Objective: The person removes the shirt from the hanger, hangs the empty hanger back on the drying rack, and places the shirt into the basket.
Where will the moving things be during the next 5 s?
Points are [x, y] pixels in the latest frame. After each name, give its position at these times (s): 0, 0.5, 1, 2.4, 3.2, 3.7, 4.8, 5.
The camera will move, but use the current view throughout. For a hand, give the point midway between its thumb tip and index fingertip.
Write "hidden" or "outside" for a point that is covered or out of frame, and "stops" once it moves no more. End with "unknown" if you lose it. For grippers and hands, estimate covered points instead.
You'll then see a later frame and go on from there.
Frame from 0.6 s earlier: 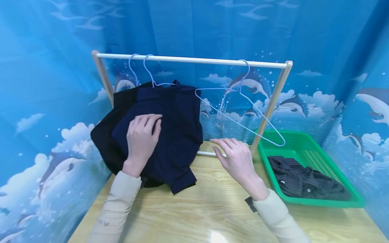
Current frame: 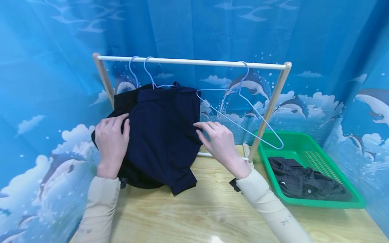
navy blue collared shirt: [164, 135] [164, 135] [178, 140] [184, 139] [201, 161] [207, 168] [218, 170] [217, 170]
light blue wire hanger: [156, 87] [156, 87] [166, 88] [188, 89] [203, 132] [211, 143] [228, 139] [220, 136]
left hand: [126, 116] [132, 121] [146, 127] [152, 123] [168, 112] [172, 121] [178, 137] [172, 136]
right hand: [195, 128] [170, 115] [155, 112] [194, 114] [227, 153] [240, 159] [260, 144] [256, 146]

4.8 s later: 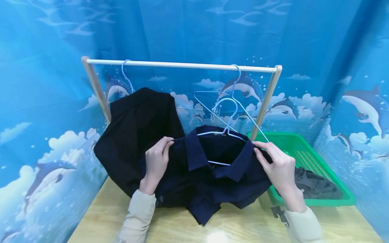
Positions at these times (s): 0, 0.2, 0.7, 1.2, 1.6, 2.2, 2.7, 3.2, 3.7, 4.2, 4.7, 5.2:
light blue wire hanger: [222, 142] [214, 139] [218, 140] [218, 141] [220, 143] [215, 145] [205, 152] [193, 150] [196, 147] [198, 149] stops
left hand: [172, 141] [166, 140] [167, 145] [165, 147] [167, 147] [178, 148] [181, 149] [164, 145] [169, 145] [171, 146] [174, 147] [171, 145]
right hand: [254, 146] [250, 148] [256, 149] [254, 149] [255, 151] [247, 154] [236, 158] [255, 153] [247, 150] [253, 153] [268, 150] [260, 149]

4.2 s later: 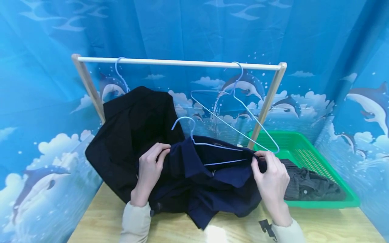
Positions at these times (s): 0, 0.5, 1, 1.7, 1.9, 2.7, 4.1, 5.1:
navy blue collared shirt: [208, 181] [212, 180] [211, 180] [204, 182] [204, 183] [204, 183] [199, 181] [201, 184]
light blue wire hanger: [198, 151] [202, 153] [200, 152] [201, 155] [204, 158] [206, 162] [263, 144] [227, 125]
left hand: [169, 149] [172, 150] [169, 147] [173, 150] [176, 151] [179, 153] [157, 145] [173, 150]
right hand: [255, 155] [271, 152] [263, 151] [250, 158] [243, 164] [240, 166] [310, 159] [262, 140]

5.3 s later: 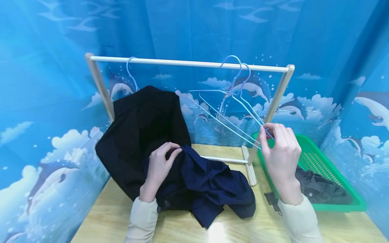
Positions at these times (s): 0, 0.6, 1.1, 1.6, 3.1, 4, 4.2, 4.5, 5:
navy blue collared shirt: [208, 182] [207, 184] [207, 184] [205, 183] [209, 180] [198, 177] [197, 177] [203, 181] [199, 182]
light blue wire hanger: [229, 109] [219, 108] stops
left hand: [180, 149] [181, 150] [181, 150] [182, 151] [202, 155] [223, 188] [220, 185] [198, 168] [168, 155]
right hand: [263, 127] [243, 123] [242, 125] [216, 143] [229, 159] [231, 186] [228, 185] [227, 189] [227, 191]

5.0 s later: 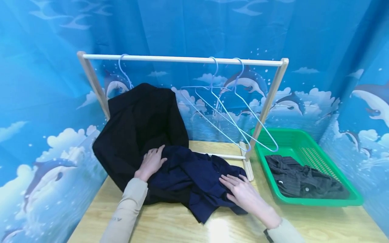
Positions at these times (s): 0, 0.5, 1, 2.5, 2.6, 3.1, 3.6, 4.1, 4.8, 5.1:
navy blue collared shirt: [196, 178] [200, 181] [200, 181] [211, 180] [211, 180] [214, 183] [214, 184] [220, 186] [222, 189] [223, 189]
left hand: [165, 152] [172, 172] [162, 170] [222, 183] [223, 186] [212, 175] [201, 172] [219, 193] stops

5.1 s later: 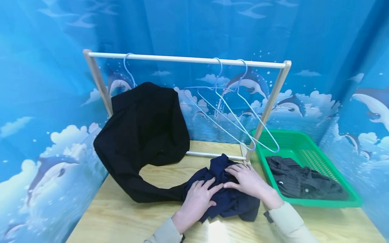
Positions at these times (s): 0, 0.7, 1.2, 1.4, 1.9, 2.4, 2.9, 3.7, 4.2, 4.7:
navy blue collared shirt: [224, 189] [226, 185] [227, 183] [227, 184] [236, 169] [258, 164] [295, 168] [339, 141] [291, 152] [291, 152]
left hand: [220, 193] [220, 183] [221, 183] [221, 182] [228, 166] [250, 163] [289, 168] [322, 148] [279, 151] [283, 160]
right hand: [224, 179] [230, 190] [229, 183] [231, 181] [245, 166] [269, 163] [305, 167] [349, 144] [309, 157] [300, 164]

